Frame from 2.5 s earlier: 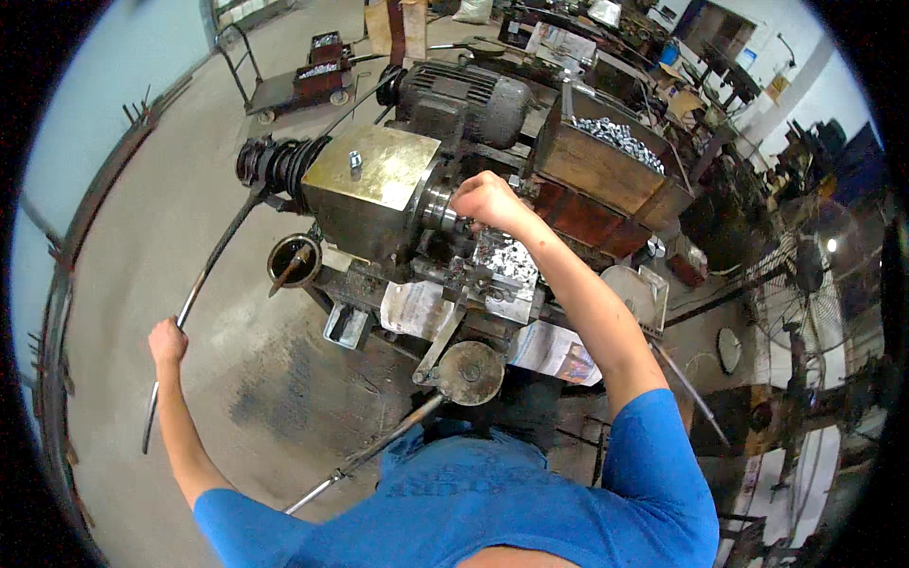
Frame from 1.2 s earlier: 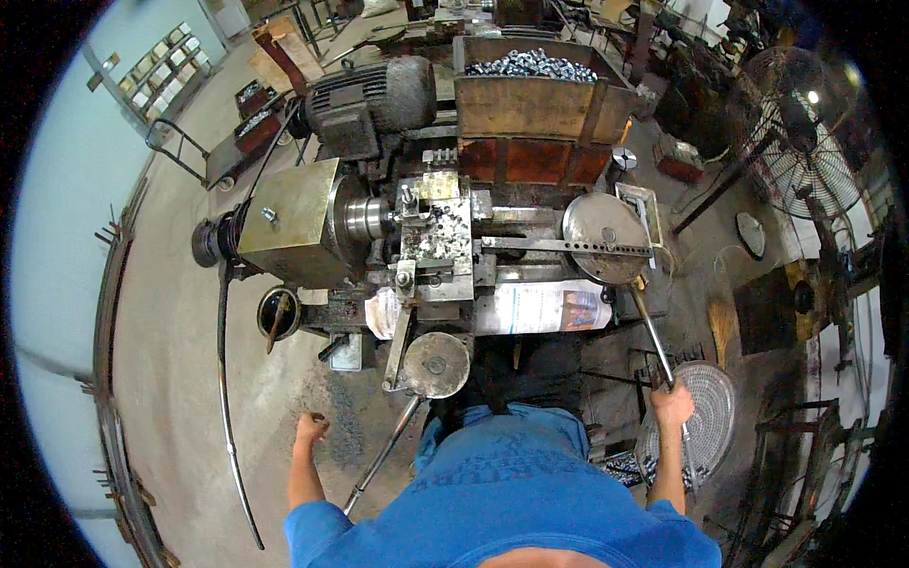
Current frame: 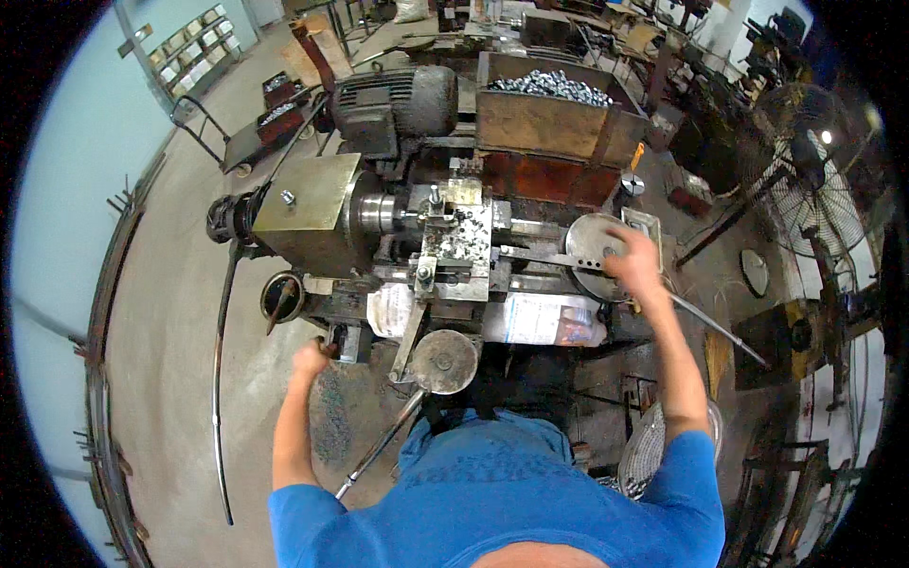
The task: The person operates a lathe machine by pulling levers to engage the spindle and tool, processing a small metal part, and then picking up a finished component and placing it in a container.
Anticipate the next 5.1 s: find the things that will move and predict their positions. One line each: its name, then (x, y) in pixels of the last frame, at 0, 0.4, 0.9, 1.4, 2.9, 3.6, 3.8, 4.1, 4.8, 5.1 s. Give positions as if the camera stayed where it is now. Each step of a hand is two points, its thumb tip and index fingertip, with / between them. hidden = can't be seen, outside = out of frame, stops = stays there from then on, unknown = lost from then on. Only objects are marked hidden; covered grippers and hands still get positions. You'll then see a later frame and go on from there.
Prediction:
long curved clamping lever: (217, 372) (213, 379) (241, 358) (238, 391) (238, 391) (238, 391) (238, 381) (240, 368) (240, 380) (241, 379)
small metal part: (405, 216) (383, 217) hidden hidden hidden hidden hidden hidden hidden hidden
small metal part: hidden hidden hidden hidden (474, 314) (424, 202) (427, 204) (433, 204) (443, 210) (426, 202)
left hand: (329, 347)/(317, 342) (222, 375)/(212, 376) (259, 376)/(258, 375) (262, 357)/(263, 360) (450, 320)/(465, 329) (243, 390)/(227, 377) (268, 403)/(257, 402) (266, 397)/(256, 398) (255, 401)/(247, 396) (252, 401)/(246, 399)
right hand: (605, 264)/(610, 234) (405, 239)/(406, 227) (470, 167)/(482, 147) (655, 390)/(666, 377) (492, 363)/(472, 336) (419, 228)/(421, 217) (421, 232)/(424, 221) (417, 228)/(421, 219) (417, 234)/(422, 223) (400, 213)/(412, 207)

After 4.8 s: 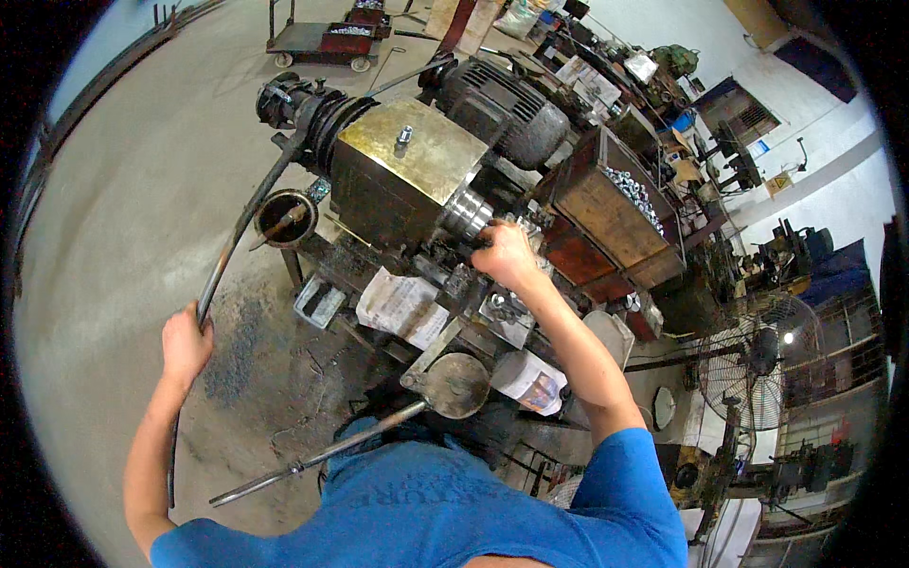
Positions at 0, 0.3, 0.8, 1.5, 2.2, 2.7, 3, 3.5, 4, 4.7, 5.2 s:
long curved clamping lever: (207, 295) (206, 292) (167, 228) (170, 264) (170, 264) (170, 264) (170, 264) (170, 264) (207, 279) (228, 226) (241, 221)
long steel feed lever: (641, 435) (641, 435) (641, 435) (641, 436) (580, 462) (601, 452) (642, 437) stops
small metal part: (486, 231) (478, 216) (477, 216) (458, 220) (458, 220) (458, 220) (458, 220) (458, 220) (449, 210) hidden hidden
left hand: (203, 322)/(195, 310) (199, 320)/(192, 314) (146, 253)/(145, 243) (285, 291)/(285, 281) (254, 357)/(253, 349) (284, 299)/(277, 287) (311, 294)/(296, 289) (297, 299)/(288, 283) (214, 299)/(192, 296) (213, 274)/(207, 273) (227, 273)/(218, 274)
right hand: (481, 250)/(486, 241) (483, 223)/(491, 223) (493, 235)/(495, 227) (615, 437)/(633, 422) (564, 478)/(579, 475) (595, 460)/(610, 455) (624, 425)/(645, 416) (574, 330)/(585, 306) (468, 252)/(469, 241) (606, 307)/(636, 285) (519, 542)/(522, 543)

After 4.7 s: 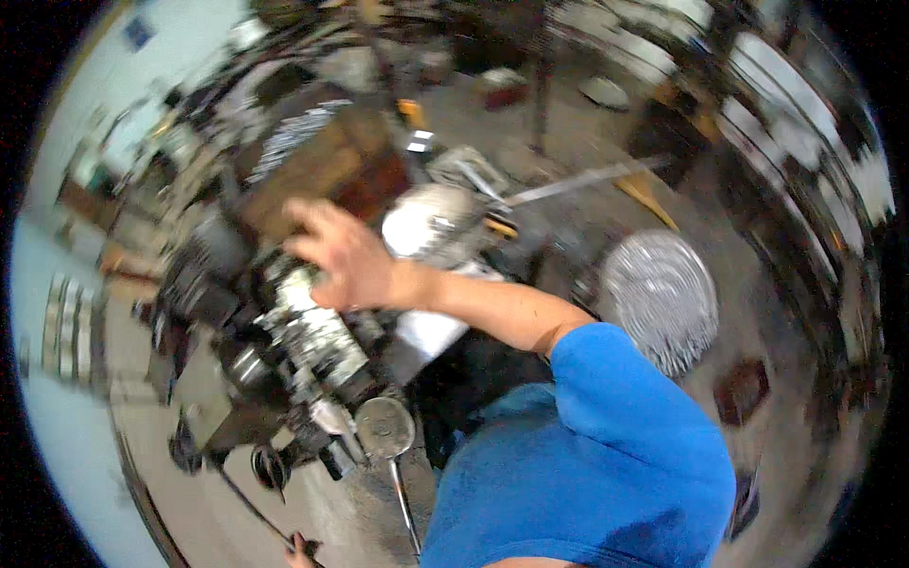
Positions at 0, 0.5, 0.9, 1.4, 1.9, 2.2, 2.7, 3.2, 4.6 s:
long curved clamping lever: (259, 514) (253, 508) (253, 508) (253, 508) (305, 549) (301, 549) (274, 556) stops
long steel feed lever: (582, 179) (582, 179) (582, 179) (582, 179) (582, 179) (582, 179) (582, 179) (582, 179) (582, 281)
small metal part: hidden hidden hidden (599, 253) (280, 328) (286, 322) (289, 320) (286, 334) (286, 334)
left hand: (295, 529)/(295, 531) (297, 519)/(299, 523) (294, 521)/(296, 525) (293, 524)/(296, 526) (332, 550)/(321, 555) (329, 547)/(322, 554) outside (320, 490)/(314, 490) (355, 488)/(351, 485)
right hand: (324, 281)/(305, 240) (652, 362)/(658, 356) (647, 359)/(657, 352) (616, 288)/(603, 270) (303, 358)/(285, 348) (288, 354)/(284, 344) (283, 360)/(278, 349) (343, 311)/(329, 294) (589, 297)/(599, 275)

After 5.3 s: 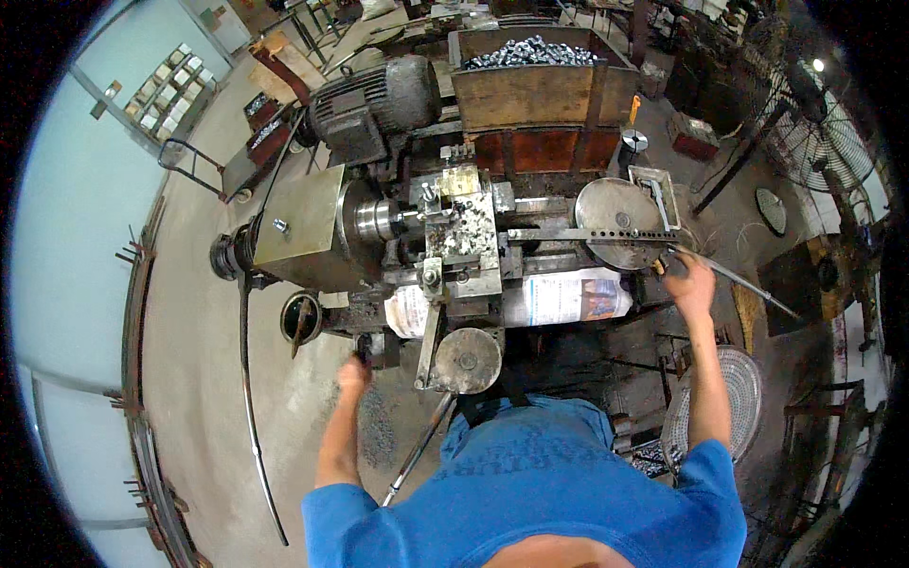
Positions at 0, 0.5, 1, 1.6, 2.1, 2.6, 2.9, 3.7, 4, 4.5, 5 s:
long curved clamping lever: (249, 405) (249, 405) (274, 390) (274, 339) (274, 339) (274, 339) (274, 339) (274, 339) (279, 403) (234, 383) (252, 401)
small metal part: hidden hidden hidden hidden hidden (673, 353) (488, 296) (420, 194) (422, 197) (443, 200) (412, 215)
left hand: (374, 362)/(361, 361) (245, 373)/(239, 370) (298, 415)/(294, 422) (288, 394)/(289, 394) (294, 379)/(294, 384) (315, 355)/(308, 343) (459, 311)/(478, 327) (274, 419)/(261, 405) (297, 424)/(286, 422) (243, 396)/(233, 392) (351, 357)/(350, 351)
right hand: (672, 276)/(678, 253) (423, 233)/(419, 217) (420, 217)/(425, 200) (591, 351)/(598, 325) (685, 443)/(692, 446) (671, 368)/(672, 360) (506, 357)/(475, 335) (421, 229)/(420, 215) (407, 227)/(413, 214) (426, 224)/(422, 213) (665, 254)/(667, 234)

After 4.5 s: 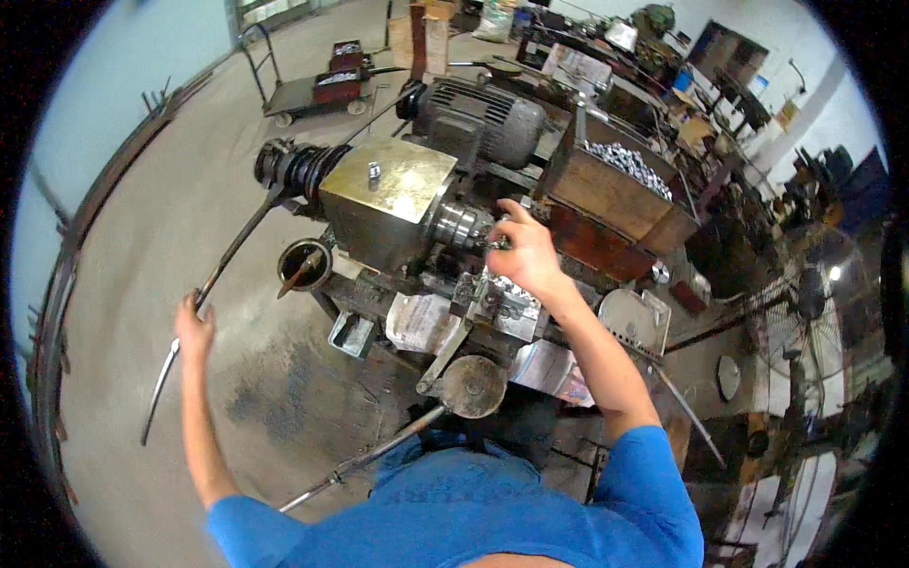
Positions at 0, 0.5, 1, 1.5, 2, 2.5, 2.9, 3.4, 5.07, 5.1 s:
long curved clamping lever: (202, 295) (210, 323) (210, 323) (210, 323) (210, 323) (210, 323) (210, 323) (243, 330) (240, 340) (240, 340)
long steel feed lever: (692, 416) (688, 409) (645, 443) (621, 454) (691, 411) stops
small metal part: (497, 237) (464, 235) (464, 235) (464, 235) (464, 235) (464, 235) (449, 223) hidden hidden hidden
small metal part: hidden hidden hidden hidden hidden hidden hidden hidden (598, 417) (582, 379)
left hand: (202, 313)/(193, 303) (320, 331)/(321, 324) (283, 402)/(278, 395) (306, 369)/(302, 360) (335, 332)/(327, 318) (336, 344)/(324, 333) (205, 305)/(197, 304) (255, 361)/(251, 362) (366, 303)/(367, 296) (406, 312)/(408, 311)
right hand: (497, 254)/(497, 242) (648, 367)/(655, 351) (644, 455)/(654, 450) (615, 468)/(630, 465) (677, 412)/(696, 397) (629, 361)/(639, 341) (468, 257)/(471, 240) (516, 225)/(526, 212) (603, 439)/(602, 421) (592, 432)/(590, 411)

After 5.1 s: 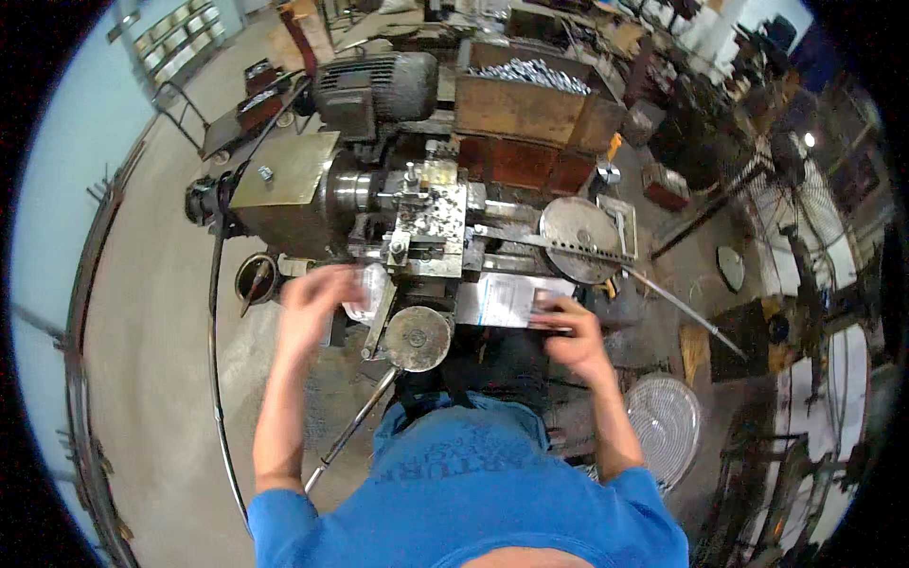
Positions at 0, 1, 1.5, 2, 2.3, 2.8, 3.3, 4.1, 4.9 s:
long curved clamping lever: (214, 372) (214, 372) (204, 367) (190, 374) (190, 374) (190, 374) (190, 374) (190, 374) (221, 365)
long steel feed lever: (686, 308) (686, 308) (686, 308) (686, 308) (687, 304) (653, 345) (622, 368) (690, 310) (690, 310)
small metal part: (541, 302) (377, 189) (379, 190) (377, 198) stops
left hand: (311, 291)/(320, 289) (207, 380)/(192, 368) (200, 389)/(196, 384) (266, 342)/(256, 335) (295, 341)/(294, 329) (282, 401)/(276, 394) (289, 356)/(283, 348) (312, 343)/(300, 337) (230, 378)/(226, 383)
right hand: (565, 357)/(555, 335) (380, 214)/(382, 202) (368, 201)/(378, 191) (489, 221)/(486, 206) (635, 288)/(639, 272) (656, 366)/(667, 360) (620, 393)/(636, 386) (589, 257)/(593, 232) (385, 209)/(387, 194)

